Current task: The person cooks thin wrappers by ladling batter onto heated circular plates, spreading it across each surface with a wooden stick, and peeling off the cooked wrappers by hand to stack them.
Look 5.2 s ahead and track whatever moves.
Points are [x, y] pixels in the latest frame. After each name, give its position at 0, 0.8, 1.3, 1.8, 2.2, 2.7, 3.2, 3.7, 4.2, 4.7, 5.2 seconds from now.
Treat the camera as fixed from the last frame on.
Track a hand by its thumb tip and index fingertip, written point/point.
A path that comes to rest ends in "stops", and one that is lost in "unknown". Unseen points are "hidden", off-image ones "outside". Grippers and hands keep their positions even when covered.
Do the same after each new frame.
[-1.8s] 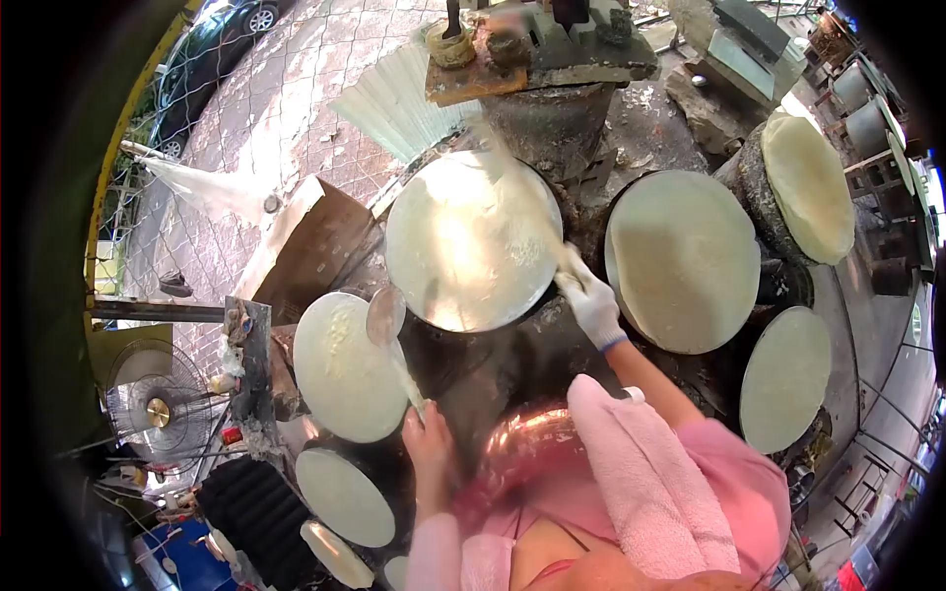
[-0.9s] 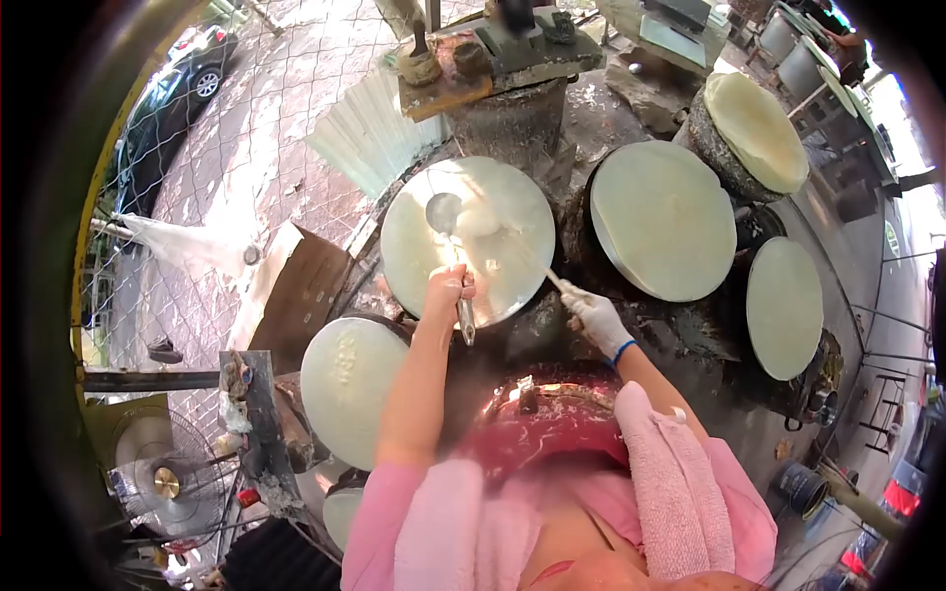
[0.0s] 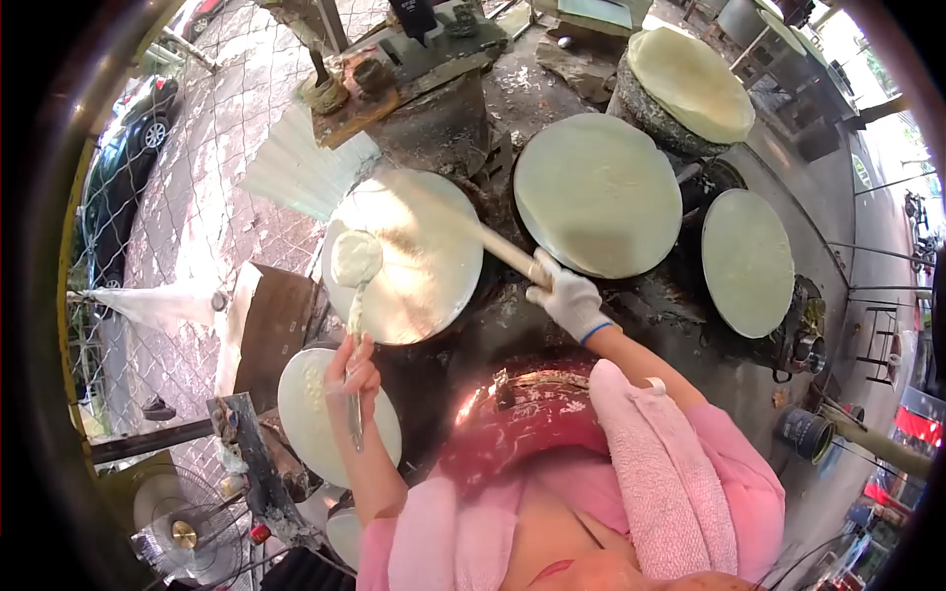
metal ladle: [355, 325] [424, 245] [578, 181] [666, 160] [629, 167] [532, 180] [508, 236] [524, 265] [535, 278] [522, 253] [561, 273]
long flat wooden stick: [480, 233] [699, 12] [788, 91] [776, 102] [686, 169] [667, 194] [623, 181] [647, 167] [622, 175] [619, 203] [628, 227]
thin round wrapper: [597, 195] [681, 93] [699, 74] [692, 86] stops
left hand: [340, 342]/[363, 337] [408, 262]/[434, 266] [562, 203]/[591, 202] [665, 175]/[676, 192] [634, 195]/[619, 190] [546, 229]/[538, 221] [530, 279]/[528, 291] [555, 304]/[555, 317] [571, 310]/[569, 320] [545, 283]/[540, 294] [563, 318]/[555, 321]
right hand: [531, 297]/[542, 251] [711, 37]/[708, 21] [763, 100]/[763, 97] [768, 119]/[776, 116] [711, 241]/[716, 225] [683, 251]/[683, 241] [659, 232]/[649, 227] [687, 196]/[676, 188] [673, 195]/[659, 190] [686, 210]/[671, 209] [695, 234]/[680, 231]

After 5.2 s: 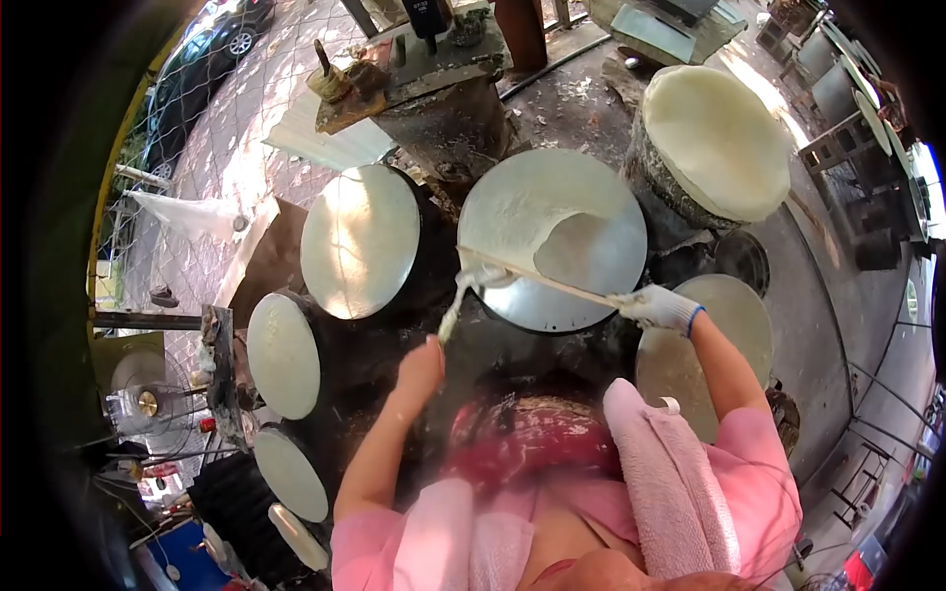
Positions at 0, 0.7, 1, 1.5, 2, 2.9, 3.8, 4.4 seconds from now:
metal ladle: [455, 307] [364, 326] [364, 342] [395, 377] [414, 367] [450, 352] [509, 314] [510, 339]
long flat wooden stick: [547, 282] [522, 300] [485, 282] [584, 305] [612, 231] [619, 286] [568, 309] [538, 325]
left hand: [439, 348]/[432, 348] [367, 370]/[368, 371] [373, 385]/[374, 389] [416, 416]/[417, 422] [436, 410]/[437, 411] [470, 397]/[470, 404] [519, 319]/[517, 330] [514, 332]/[518, 335]
right hand: [622, 314]/[613, 303] [509, 329]/[512, 339] [506, 352]/[518, 359] [592, 352]/[601, 360] [630, 295]/[651, 277] [624, 353]/[618, 343] [581, 379]/[583, 364] [566, 399]/[562, 386]

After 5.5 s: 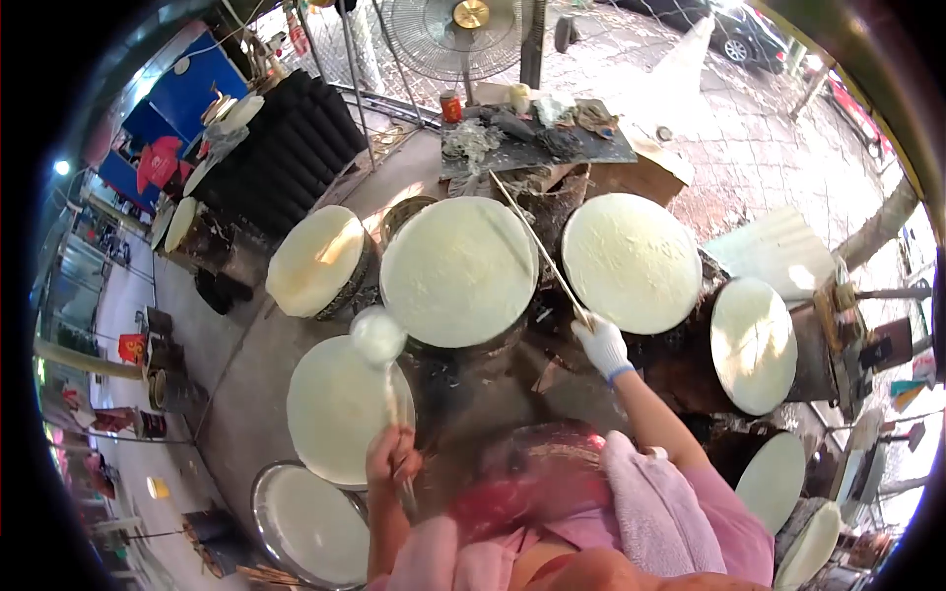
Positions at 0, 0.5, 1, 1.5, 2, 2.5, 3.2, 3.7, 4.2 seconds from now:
metal ladle: [390, 396] [358, 469] [347, 445] [449, 351] [664, 473] [696, 530] outside [328, 533] [367, 580]
long flat wooden stick: [544, 251] [466, 175] [417, 134] [840, 373] hidden [820, 528] [694, 522] [441, 550] [405, 584]
thin round wrapper: [460, 272] [457, 269] [432, 252] [710, 450] outside [816, 562] [804, 554] stops
left hand: [387, 425]/[406, 431] [359, 490]/[375, 476] [344, 466]/[364, 460] [488, 384]/[497, 374] [669, 509]/[672, 497] [686, 553]/[685, 539] outside [333, 547]/[333, 550] [369, 583]/[382, 589]
right hand: [576, 327]/[580, 317] [500, 224]/[511, 191] [466, 221]/[469, 198] [759, 487]/[781, 460] unknown

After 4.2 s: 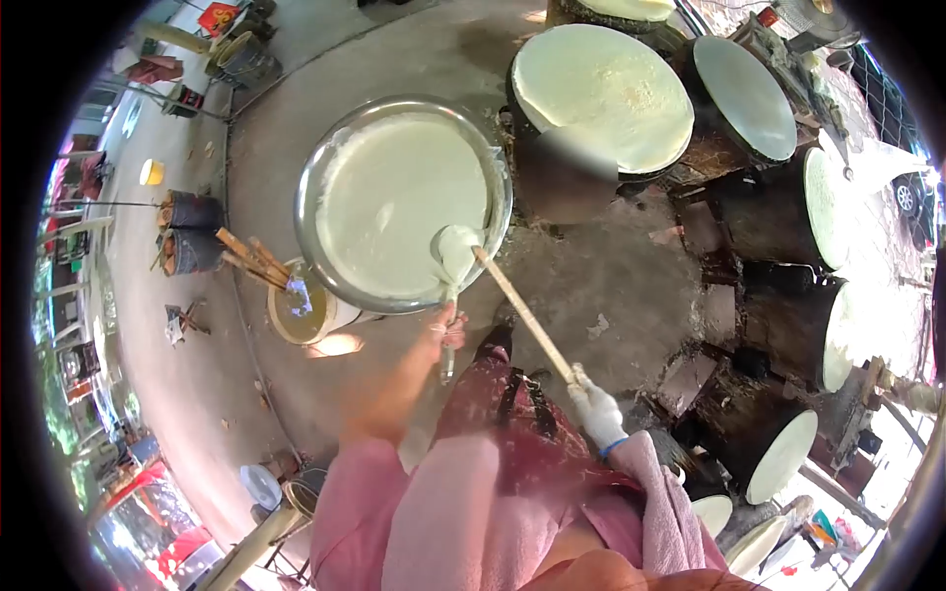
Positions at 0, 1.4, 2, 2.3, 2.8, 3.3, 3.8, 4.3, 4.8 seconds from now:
metal ladle: [451, 295] [691, 199] [807, 99] [771, 90] [740, 42] [737, 55] [727, 83] [730, 99] [712, 66]
long flat wooden stick: [529, 319] [747, 224] [818, 125] [807, 124] [777, 89] [779, 90] [775, 80] [772, 92] [774, 101]
left hand: [452, 301]/[462, 320] [675, 200]/[690, 223] [810, 103]/[808, 114] [780, 107]/[769, 105] [747, 67]/[743, 69] [754, 86]/[754, 89] [748, 116]/[745, 125] [749, 127]/[748, 135] [724, 87]/[713, 87]
right hand: [572, 389]/[579, 374] [741, 319]/[744, 304] [823, 179]/[826, 174] [812, 167]/[810, 166] [788, 122]/[777, 126] [805, 134]/[797, 131] [807, 124]/[798, 123] stops

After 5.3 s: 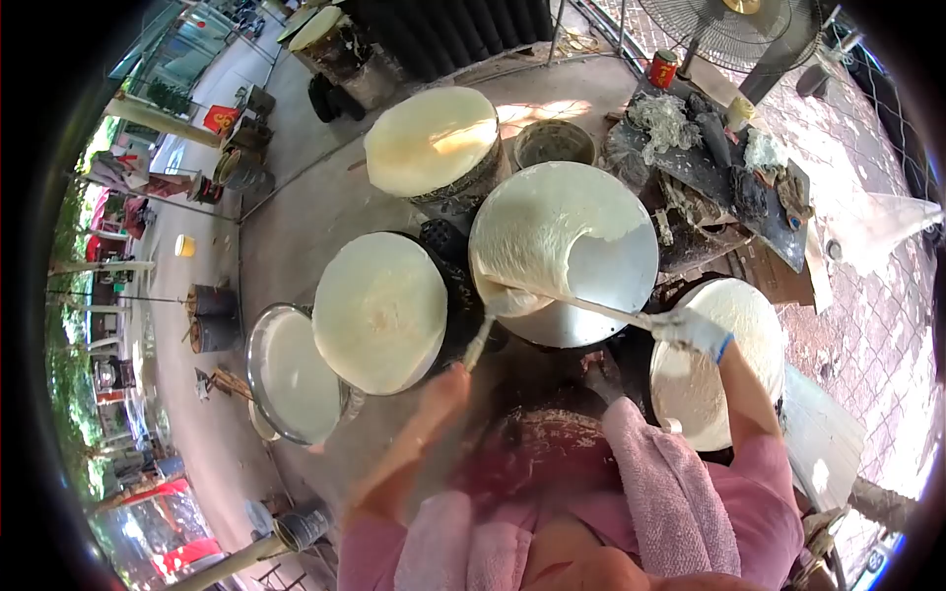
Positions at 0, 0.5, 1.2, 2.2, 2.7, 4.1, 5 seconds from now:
metal ladle: [482, 337] [360, 325] [367, 367] [418, 372] [452, 351] [483, 324] [234, 451]
long flat wooden stick: [576, 303] [473, 273] [570, 283] [629, 218] [639, 308] [630, 308] [297, 365]
left hand: [467, 378]/[456, 375] [369, 369]/[368, 375] [379, 407]/[380, 408] [428, 419]/[425, 419] [458, 401]/[452, 404] [464, 337]/[464, 349] [232, 458]/[237, 456]
right hand: [654, 335]/[646, 325] [472, 316]/[472, 320] [569, 352]/[576, 363] [643, 253]/[666, 242] [637, 375]/[633, 364] [623, 362]/[615, 359] [348, 399]/[347, 377]

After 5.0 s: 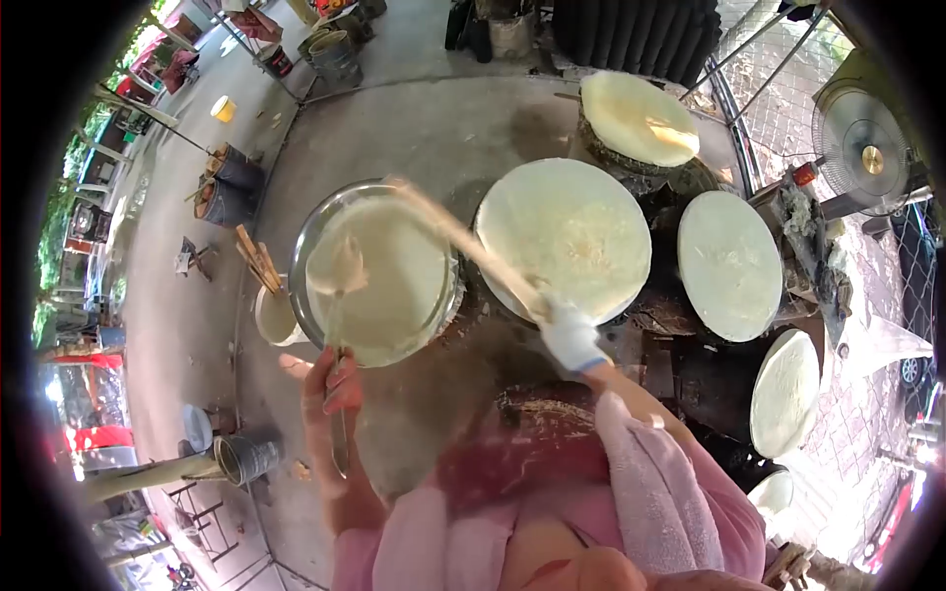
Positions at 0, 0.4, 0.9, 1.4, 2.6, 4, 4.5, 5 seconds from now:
metal ladle: [337, 337] [307, 344] [413, 280] [571, 195] [501, 198] [436, 298] [461, 247] [498, 334]
long flat wooden stick: [476, 251] [476, 158] outside [723, 126] [591, 225] [568, 232] [579, 244] [585, 294]
thin round wrapper: [563, 239] [552, 231] [657, 66] [644, 117] stops
left hand: [323, 350]/[344, 347] [296, 358]/[312, 354] [391, 298]/[419, 298] [554, 219]/[582, 219] [503, 239]/[493, 242] [452, 340]/[449, 349] [467, 287]/[457, 290] [478, 378]/[472, 378]
right hand: [545, 317]/[552, 291] [547, 227]/[547, 212] [702, 22]/[701, 13] [692, 132]/[696, 131] [614, 299]/[614, 301] [626, 270]/[616, 264] [643, 266]/[635, 261] [647, 328]/[635, 324]

